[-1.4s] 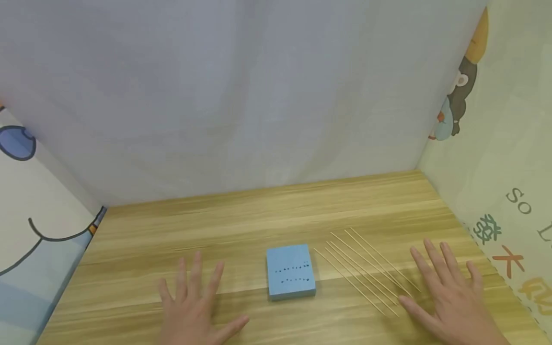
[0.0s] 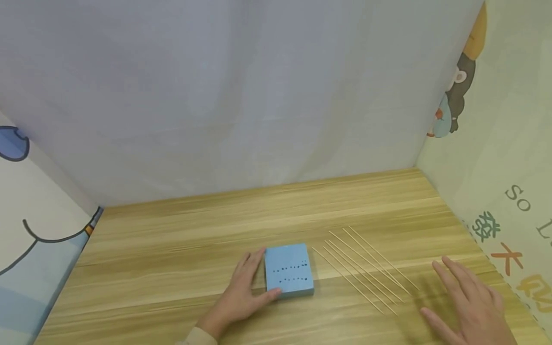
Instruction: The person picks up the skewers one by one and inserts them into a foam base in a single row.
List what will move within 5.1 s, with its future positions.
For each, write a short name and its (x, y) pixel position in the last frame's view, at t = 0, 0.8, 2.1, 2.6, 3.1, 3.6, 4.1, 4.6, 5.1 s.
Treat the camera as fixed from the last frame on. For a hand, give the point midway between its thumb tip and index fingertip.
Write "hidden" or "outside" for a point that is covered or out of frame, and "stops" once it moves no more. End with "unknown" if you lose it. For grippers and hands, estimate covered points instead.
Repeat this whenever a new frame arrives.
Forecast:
thin bamboo skewer: (383, 257) (383, 257) (383, 257) (378, 251) (377, 251) (375, 248) (371, 230) (340, 224) (284, 239)
right hand: (413, 276) (409, 271) (361, 236) (360, 241) (360, 240) (360, 238) (360, 226) (332, 217) (279, 231)

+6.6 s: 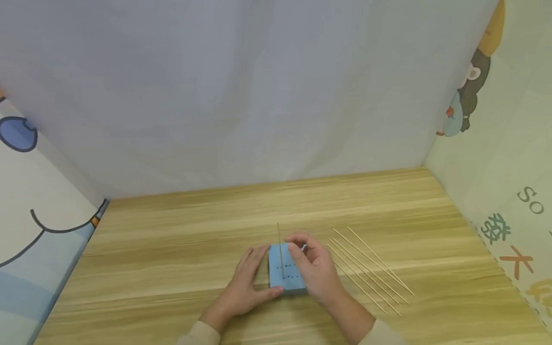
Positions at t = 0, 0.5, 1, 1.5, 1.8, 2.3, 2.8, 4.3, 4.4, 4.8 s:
thin bamboo skewer: (380, 261) (380, 261) (380, 261) (380, 261) (380, 261) (377, 254) (377, 253) (302, 236) (296, 236) (288, 242)
right hand: (284, 240) (359, 237) (378, 231) (363, 241) (362, 244) (362, 244) (364, 243) (296, 230) (289, 233) (283, 237)

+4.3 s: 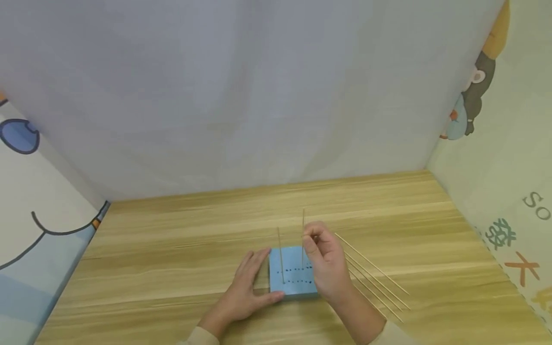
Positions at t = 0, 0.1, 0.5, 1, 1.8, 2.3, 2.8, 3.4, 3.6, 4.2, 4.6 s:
thin bamboo skewer: (304, 241) (297, 240) (289, 247) (288, 251) stops
thin bamboo skewer: (372, 264) (372, 264) (372, 264) (372, 264) (372, 264) (372, 264) (372, 264) (370, 261) (370, 261) (367, 235) (328, 236)
right hand: (297, 235) (290, 237) (284, 241) (283, 245) (291, 245) (357, 240) (361, 242) (359, 254) (359, 254) (353, 232) (321, 226)

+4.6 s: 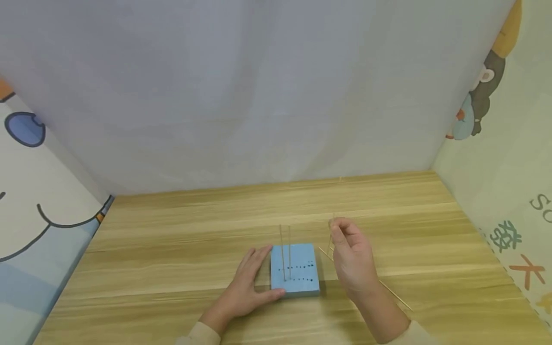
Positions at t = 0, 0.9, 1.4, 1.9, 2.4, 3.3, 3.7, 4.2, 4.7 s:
thin bamboo skewer: (331, 235) (296, 239) (294, 248) stops
thin bamboo skewer: (373, 274) (373, 274) (373, 274) (373, 274) (371, 272) (369, 269) (368, 265) (373, 235) (324, 236)
right hand: (324, 225) (288, 240) (287, 248) (292, 248) (341, 243) (354, 257) (355, 256) (360, 232) (318, 232)

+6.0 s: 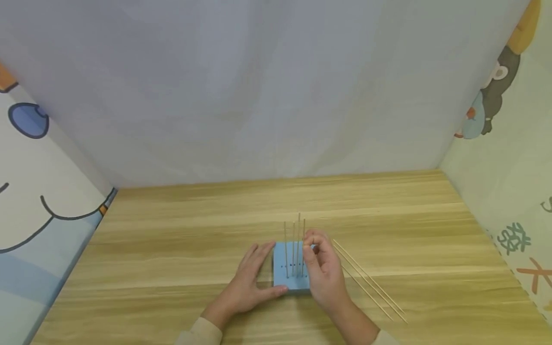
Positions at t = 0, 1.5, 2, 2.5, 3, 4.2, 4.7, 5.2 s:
thin bamboo skewer: (368, 275) (368, 275) (364, 270) (367, 258) (382, 234) (316, 238) (309, 242) (307, 248)
right hand: (299, 244) (350, 259) (353, 261) (355, 254) (371, 233) (310, 236) (304, 240) (302, 246)

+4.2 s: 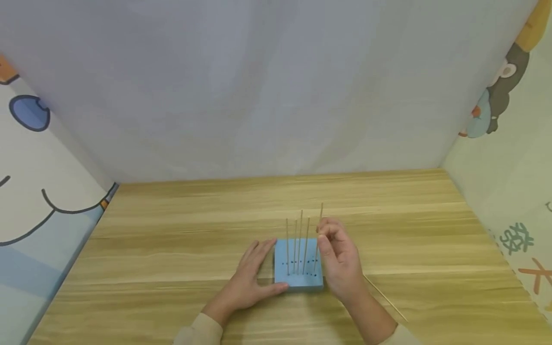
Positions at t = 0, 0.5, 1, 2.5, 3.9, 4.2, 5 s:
thin bamboo skewer: (318, 236) (312, 240) (309, 246) stops
thin bamboo skewer: (369, 280) (369, 280) (369, 280) (364, 273) (361, 233) (327, 237) (310, 246)
right hand: (312, 234) (306, 238) (304, 243) (352, 261) (351, 233) (321, 236) (305, 246)

